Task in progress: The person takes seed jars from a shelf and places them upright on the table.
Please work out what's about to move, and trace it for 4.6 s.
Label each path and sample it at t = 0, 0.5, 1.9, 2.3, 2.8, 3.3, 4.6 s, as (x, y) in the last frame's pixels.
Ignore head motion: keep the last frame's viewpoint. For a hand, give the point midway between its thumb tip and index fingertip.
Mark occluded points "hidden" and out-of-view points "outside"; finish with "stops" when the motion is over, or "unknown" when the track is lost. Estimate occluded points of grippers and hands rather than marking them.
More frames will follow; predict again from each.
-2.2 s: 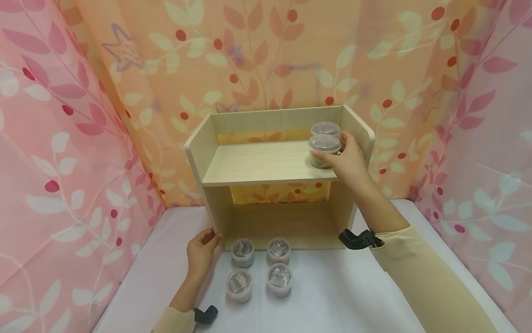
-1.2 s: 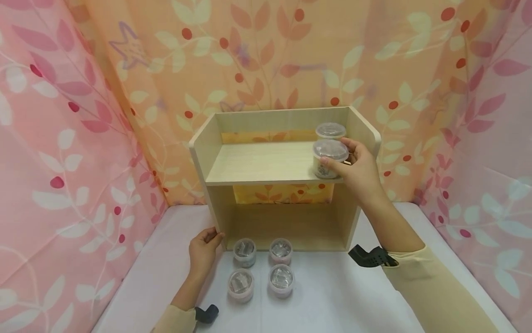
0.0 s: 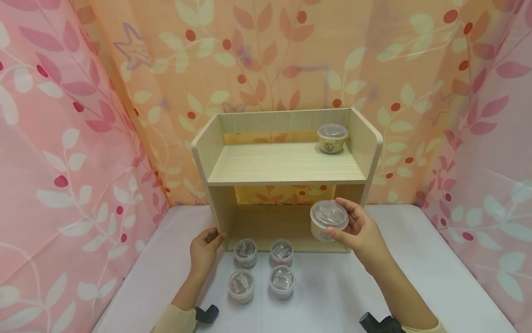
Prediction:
round seed jar with clear lid: (328, 220) (323, 233) (319, 254) stops
right hand: (332, 216) (325, 231) (319, 251) (319, 254) (320, 250) (334, 219) (338, 131)

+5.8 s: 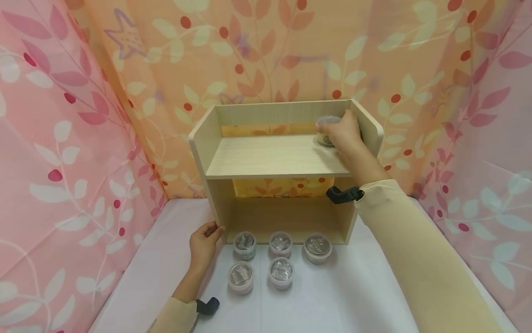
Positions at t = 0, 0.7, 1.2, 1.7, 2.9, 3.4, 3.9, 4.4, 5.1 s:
yellow-label seed jar with clear lid: (328, 130) (326, 132) (330, 137) (332, 153) (330, 218) (326, 240) (325, 252) (327, 259) (325, 271)
right hand: (333, 115) (330, 121) (331, 125) (333, 143) (330, 214) (326, 236) (324, 248) (325, 257) (322, 270)

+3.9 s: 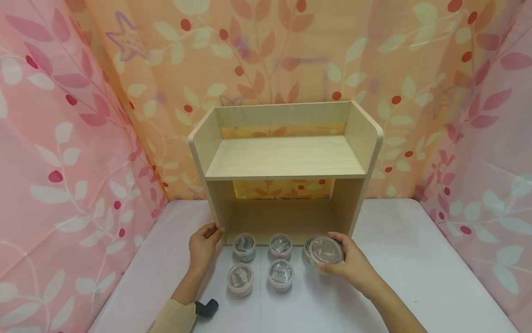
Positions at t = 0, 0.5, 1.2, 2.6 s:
yellow-label seed jar with clear lid: (325, 254) (327, 261) (325, 274) (324, 278)
right hand: (324, 250) (324, 259) (322, 272) (328, 269)

